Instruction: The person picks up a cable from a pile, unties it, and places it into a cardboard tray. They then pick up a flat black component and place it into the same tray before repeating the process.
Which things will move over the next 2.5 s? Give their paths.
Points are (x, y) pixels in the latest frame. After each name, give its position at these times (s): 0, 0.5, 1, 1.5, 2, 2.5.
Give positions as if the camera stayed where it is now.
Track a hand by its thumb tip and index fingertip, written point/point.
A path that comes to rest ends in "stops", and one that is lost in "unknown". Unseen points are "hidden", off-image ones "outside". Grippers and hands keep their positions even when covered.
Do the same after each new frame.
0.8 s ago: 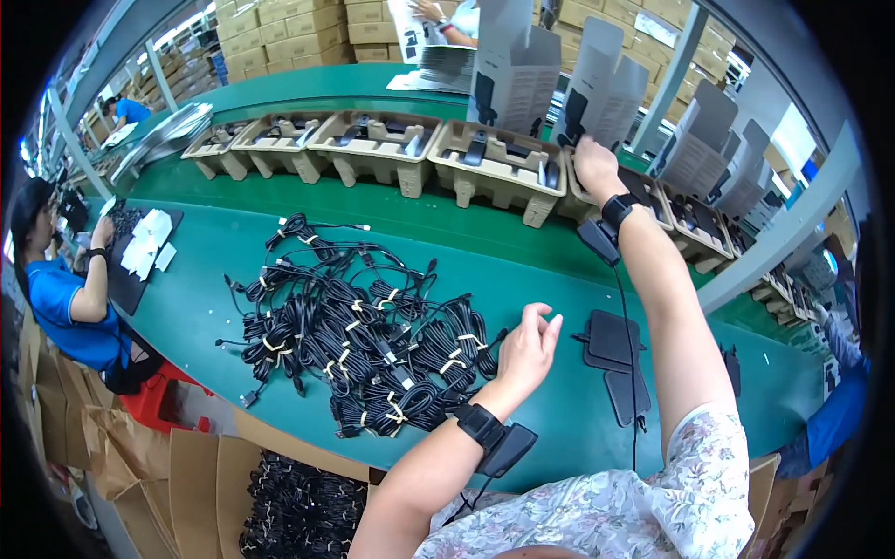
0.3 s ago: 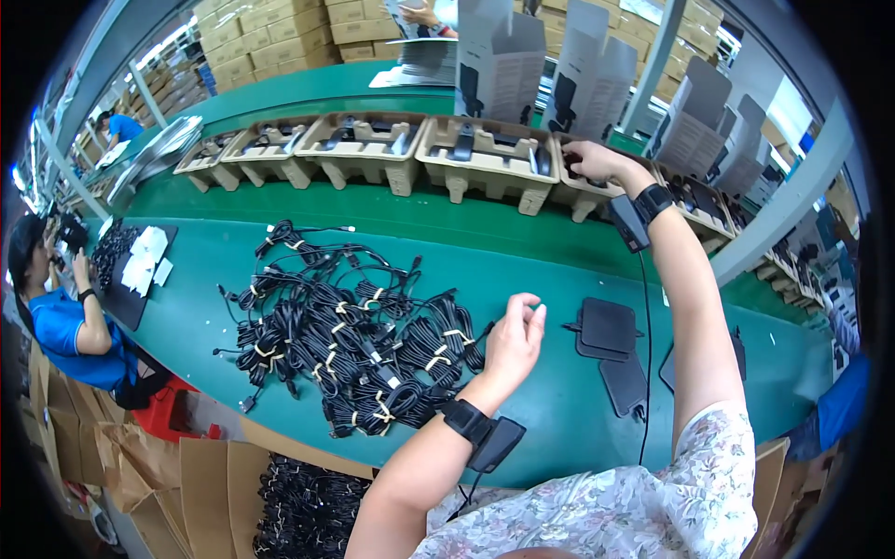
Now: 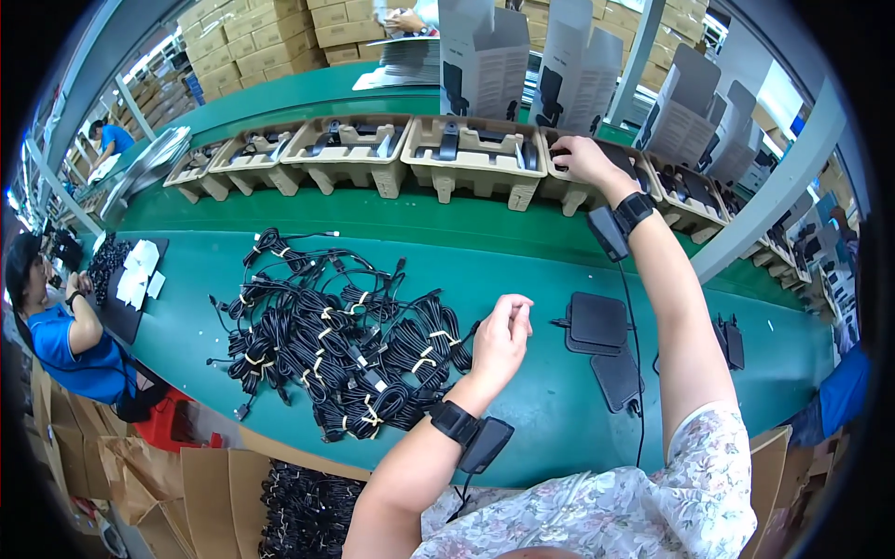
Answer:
flat black square component: (597, 320) (597, 320) (592, 318) (549, 220) (519, 137) (504, 149)
right hand: (554, 161)/(556, 153) (569, 155)/(557, 130) (593, 344)/(592, 285) (562, 197)/(573, 191) (530, 123)/(546, 126) (423, 297)/(454, 274)

